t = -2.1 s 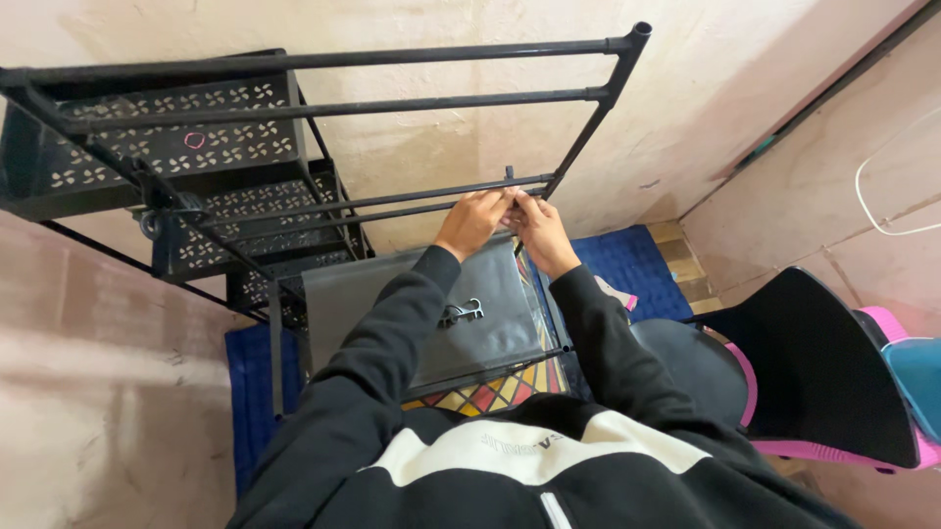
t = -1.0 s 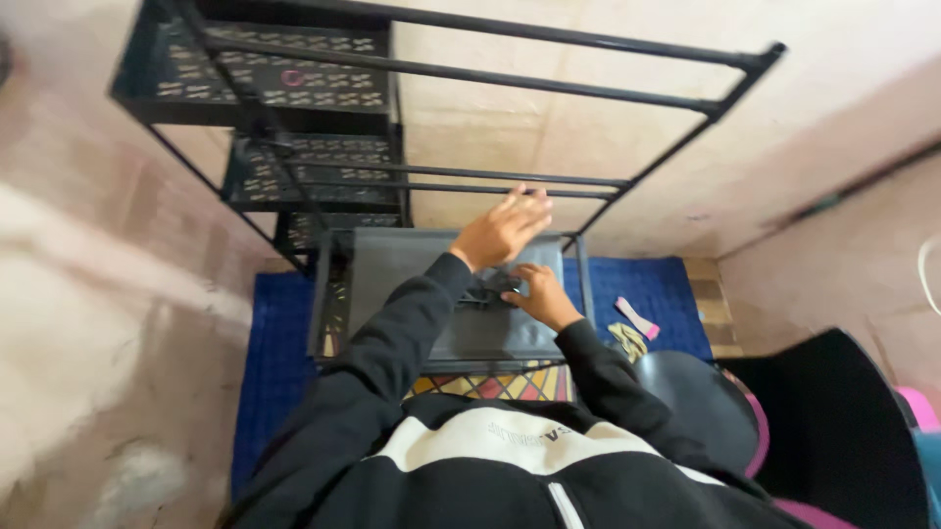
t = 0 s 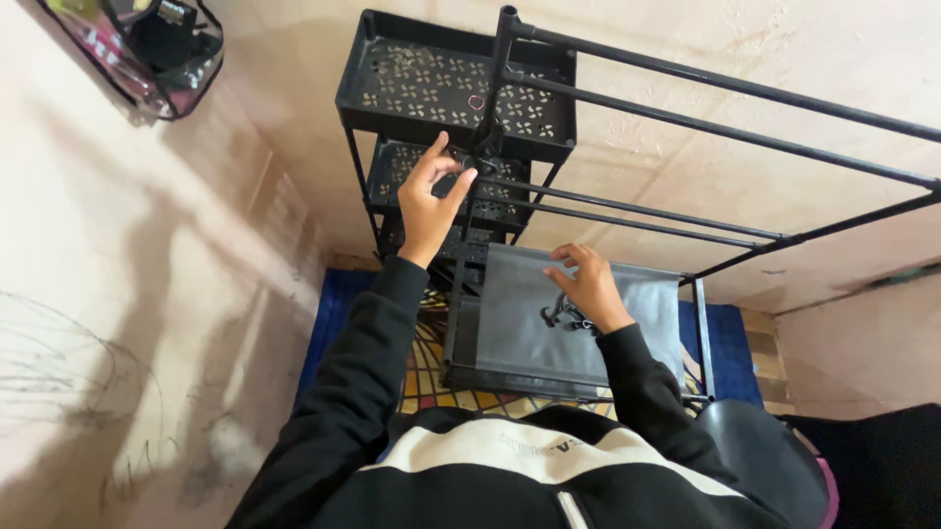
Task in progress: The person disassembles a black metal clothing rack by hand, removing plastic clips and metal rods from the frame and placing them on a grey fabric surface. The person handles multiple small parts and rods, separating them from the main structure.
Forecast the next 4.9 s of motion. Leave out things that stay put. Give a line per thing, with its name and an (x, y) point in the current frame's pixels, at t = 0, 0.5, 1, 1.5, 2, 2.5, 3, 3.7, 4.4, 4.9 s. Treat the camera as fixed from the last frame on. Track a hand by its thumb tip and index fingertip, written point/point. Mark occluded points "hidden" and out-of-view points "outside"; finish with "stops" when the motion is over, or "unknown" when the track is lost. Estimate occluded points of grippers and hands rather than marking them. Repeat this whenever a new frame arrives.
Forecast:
bunch of black plastic hooks: (479, 153) (460, 151) (511, 267) (587, 315) hidden hidden hidden hidden hidden hidden
black metal rod: (735, 84) (735, 84) (735, 84) (735, 84) (735, 84) (735, 84) (735, 84) (735, 84) (735, 84) (696, 68)
black metal rod: (713, 129) (713, 129) (713, 129) (713, 129) (713, 129) (713, 129) (713, 129) (713, 129) (713, 129) (677, 114)
black plastic rod connector: (503, 47) (503, 47) (503, 47) (503, 47) (503, 47) (503, 47) (503, 47) (503, 47) (503, 47) (527, 28)
left hand: (470, 173)/(458, 170) (442, 160)/(441, 158) (494, 275)/(491, 263) (578, 312)/(572, 309) (519, 173)/(500, 145) (518, 26)/outside (507, 18)/(508, 4) (509, 5)/outside (752, 88)/(803, 35) outside
right hand: (547, 270)/(555, 255) (527, 273)/(537, 257) (526, 310)/(537, 255) (596, 322)/(600, 312) (573, 230)/(574, 217) (533, 35)/(533, 3) (522, 35)/(521, 8) (521, 31)/(527, 2) (911, 139)/outside (937, 197)/(918, 167)

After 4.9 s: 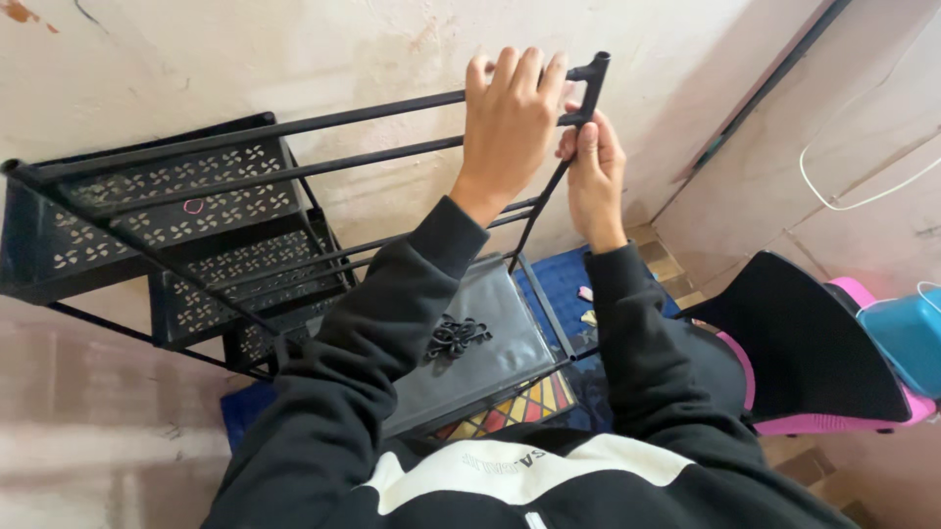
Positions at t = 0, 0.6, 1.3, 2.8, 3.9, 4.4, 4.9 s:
black metal rod: (316, 121) (301, 134) (322, 143) (261, 141) (292, 190) (313, 330) (355, 422)
black metal rod: (335, 163) (330, 170) (333, 182) (259, 187) (286, 216) (343, 342) (384, 450)
black plastic rod connector: (593, 88) (565, 100) (546, 118) (335, 161) (319, 89) (440, 211) (537, 328)
black plastic rod connector: (56, 193) (65, 198) (32, 228) (45, 197) (104, 392) outside outside
left hand: (572, 83)/(564, 44) (531, 111)/(528, 65) (255, 173)/(216, 129) (128, 225)/(133, 196) (192, 362)/(150, 331) outside/(154, 482) outside
right hand: (590, 124)/(568, 104) (533, 152)/(572, 107) (388, 182)/(405, 122) outside/(13, 182) (109, 398)/(70, 377) (231, 476)/(185, 423) (531, 317)/(539, 286)

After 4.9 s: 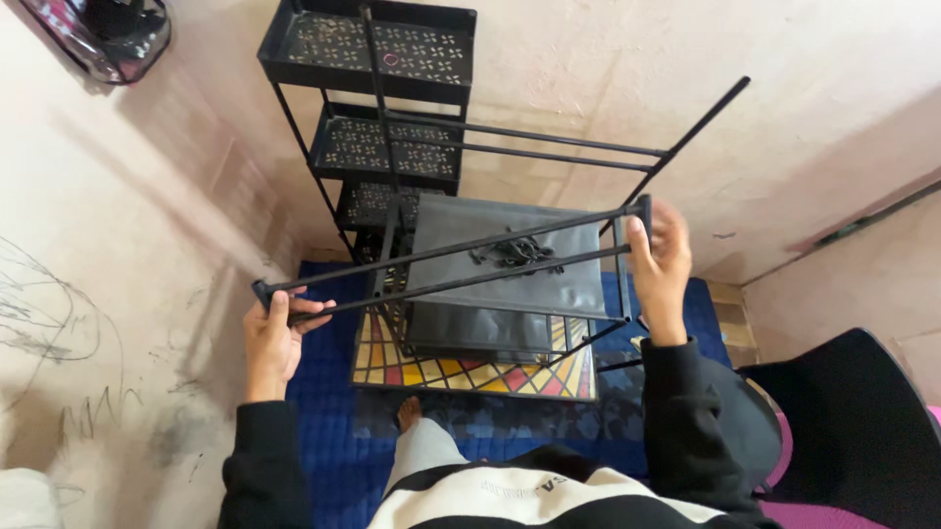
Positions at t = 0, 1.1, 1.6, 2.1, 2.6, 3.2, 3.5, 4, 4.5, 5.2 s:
black metal rod: (453, 248) (483, 240) (485, 250) (485, 252) (468, 246) (417, 244) (428, 263) (418, 259) (409, 251) (402, 244)
black metal rod: (463, 282) (478, 267) (482, 275) (484, 276) (467, 273) (414, 276) (426, 294) (419, 287) (411, 281) (401, 276)
black plastic rod connector: (643, 223) (607, 264) (603, 267) (603, 266) (600, 256) (579, 246) (577, 236) (567, 250) stops
black plastic rod connector: (272, 303) (350, 225) (364, 238) (366, 241) (324, 245) (266, 256) (296, 294) (284, 270) (265, 250) (250, 238)
left hand: (279, 294)/(303, 288) (356, 212)/(359, 215) (372, 232)/(366, 225) (369, 235)/(361, 226) (446, 223)/(433, 187) (542, 273)/(564, 218) (560, 257)/(557, 211) (545, 246)/(547, 236) (550, 249)/(552, 241) (555, 243)/(546, 243)
right hand: (635, 223)/(650, 207) (615, 255)/(605, 272) (589, 262)/(610, 259) (590, 265)/(608, 260) (601, 232)/(592, 244) (578, 217)/(570, 232) (570, 209)/(566, 219) (559, 234)/(552, 240) (564, 242)/(554, 243) (564, 244)/(551, 244)

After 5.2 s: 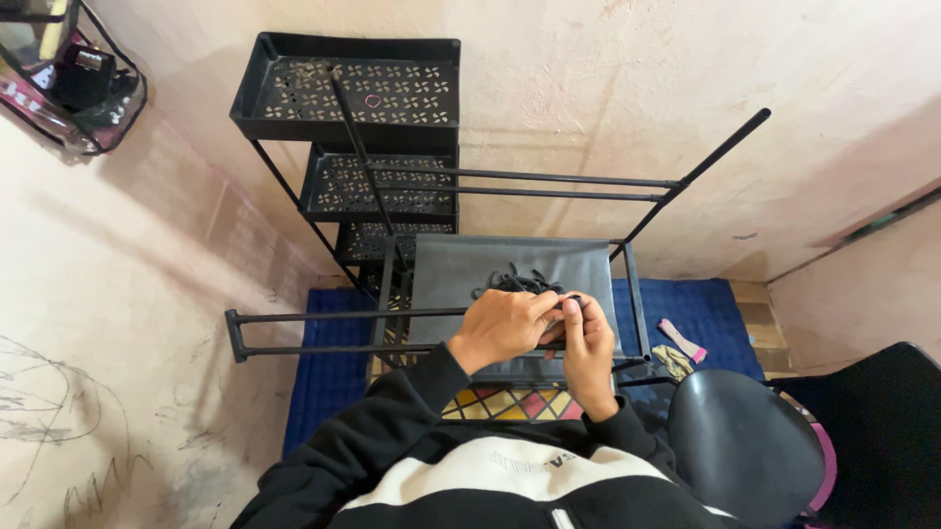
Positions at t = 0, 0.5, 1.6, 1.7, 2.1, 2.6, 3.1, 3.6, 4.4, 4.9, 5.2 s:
black metal rod: (400, 313) (399, 315) (422, 325) (421, 324) (425, 302) (431, 259) (415, 249) (381, 330) (352, 337) (350, 339) (354, 332)
black metal rod: (400, 348) (398, 349) (413, 347) (410, 342) (421, 335) (425, 295) (406, 285) (400, 350) (351, 365) (355, 353) (358, 345)
black plastic rod connector: (573, 313) (567, 324) (576, 334) (576, 335) (581, 312) (600, 279) (589, 294) (559, 332) (600, 369) (582, 380) (589, 395)
black plastic rod connector: (237, 335) (237, 333) (291, 331) (297, 326) (277, 319) (270, 274) (253, 250) (250, 338) (159, 332) (175, 305) (177, 293)
left hand: (562, 309)/(552, 305) (555, 318)/(540, 318) (560, 335)/(540, 340) (561, 339)/(541, 346) (563, 306)/(541, 312) (504, 281)/(542, 237) (481, 287)/(522, 247) (507, 368)/(507, 322) (466, 392)/(532, 334) (550, 403)/(534, 384) (547, 408)/(528, 392)
right hand: (572, 303)/(558, 302) (567, 312)/(552, 311) (566, 320)/(568, 324) (568, 320)/(568, 323) (578, 290)/(570, 297) (611, 240)/(592, 256) (590, 263)/(572, 266) (553, 345)/(542, 349) (602, 423)/(594, 424) (567, 402)/(570, 384) (577, 417)/(590, 397)

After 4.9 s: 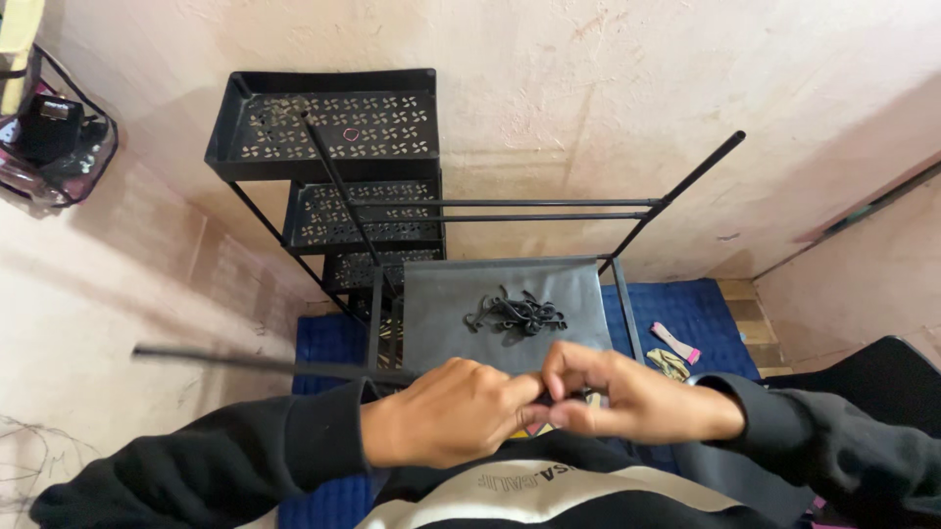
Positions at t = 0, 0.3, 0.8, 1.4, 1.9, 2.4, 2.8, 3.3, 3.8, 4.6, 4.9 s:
black metal rod: (341, 372) (345, 364) (384, 346) (401, 313) (427, 290) (373, 350) (245, 377) (368, 321) (393, 313) (407, 318) (415, 292)
black metal rod: (347, 384) (349, 377) (398, 365) (447, 352) (426, 349) (381, 356) (372, 349) (361, 341) (397, 329) (402, 351) (415, 322)
black plastic rod connector: (573, 397) (583, 410) (565, 326) (560, 241) (576, 238) (588, 350) (567, 323) (552, 305) hidden hidden hidden
black plastic rod connector: (162, 353) (163, 340) (284, 362) (285, 382) (285, 399) (203, 353) (219, 356) (238, 359) (250, 325) (250, 357) (253, 309)
left hand: (544, 422)/(528, 403) (540, 428)/(522, 412) (535, 338)/(521, 334) (524, 252)/(536, 253) (551, 317)/(537, 272) (536, 368)/(533, 349) (469, 337)/(447, 329) (499, 297)/(476, 295) (529, 317)/(514, 314) (541, 306)/(523, 309) (519, 298)/(511, 282)
right hand: (560, 420)/(562, 401) (572, 433)/(584, 412) (543, 349)/(546, 317) (552, 257)/(541, 236) (568, 237)/(555, 226) (549, 363)/(571, 340) (669, 296)/(650, 315) (545, 315)/(553, 299) (539, 320)/(544, 308) (561, 318)/(560, 289) (572, 305)/(568, 299)

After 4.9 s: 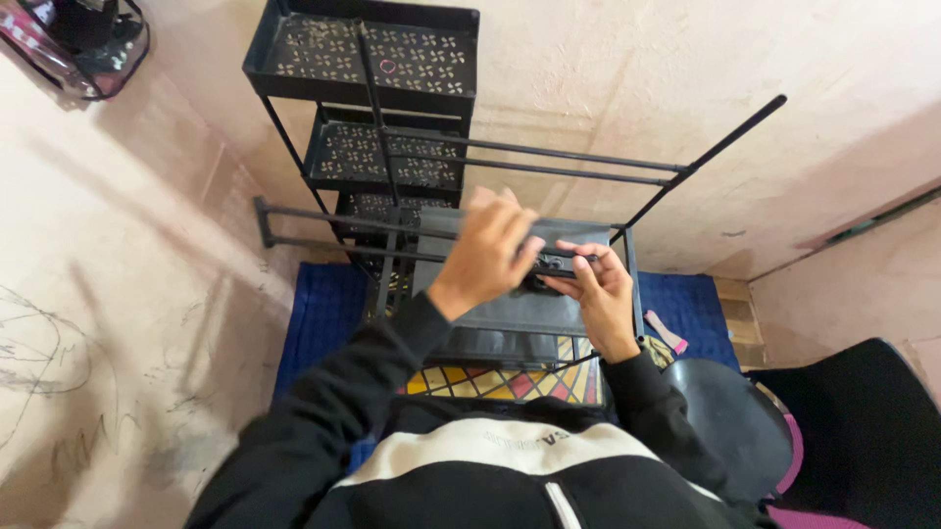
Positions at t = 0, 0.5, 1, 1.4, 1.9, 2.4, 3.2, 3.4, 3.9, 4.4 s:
black metal rod: (426, 228) (391, 202) (364, 184) (379, 279) (381, 293) (429, 313) (361, 193) (363, 243) (349, 328) (348, 288)
black metal rod: (423, 257) (380, 238) (414, 178) (391, 295) (395, 309) (437, 335) (344, 244) (367, 278) (341, 346) (421, 323)
black plastic rod connector: (263, 222) (201, 152) (393, 201) (545, 241) (557, 283) (556, 271) (576, 270) (586, 265) (575, 361) (627, 285)
left hand: (532, 241)/(525, 225) (307, 215)/(302, 185) (390, 110)/(421, 91) (491, 259)/(485, 275) (503, 294)/(517, 268) (333, 187)/(338, 156) (520, 267)/(518, 218) (526, 287)/(515, 241) (537, 377)/(517, 358) (499, 304)/(468, 280)
right hand: (580, 258)/(577, 253) (562, 274)/(560, 272) (509, 304)/(512, 301) (563, 263)/(544, 228) (547, 282)/(531, 275) (550, 266)/(537, 268) (601, 244)/(574, 252) (603, 242)/(576, 246) (562, 387)/(561, 375) (595, 309)/(624, 306)

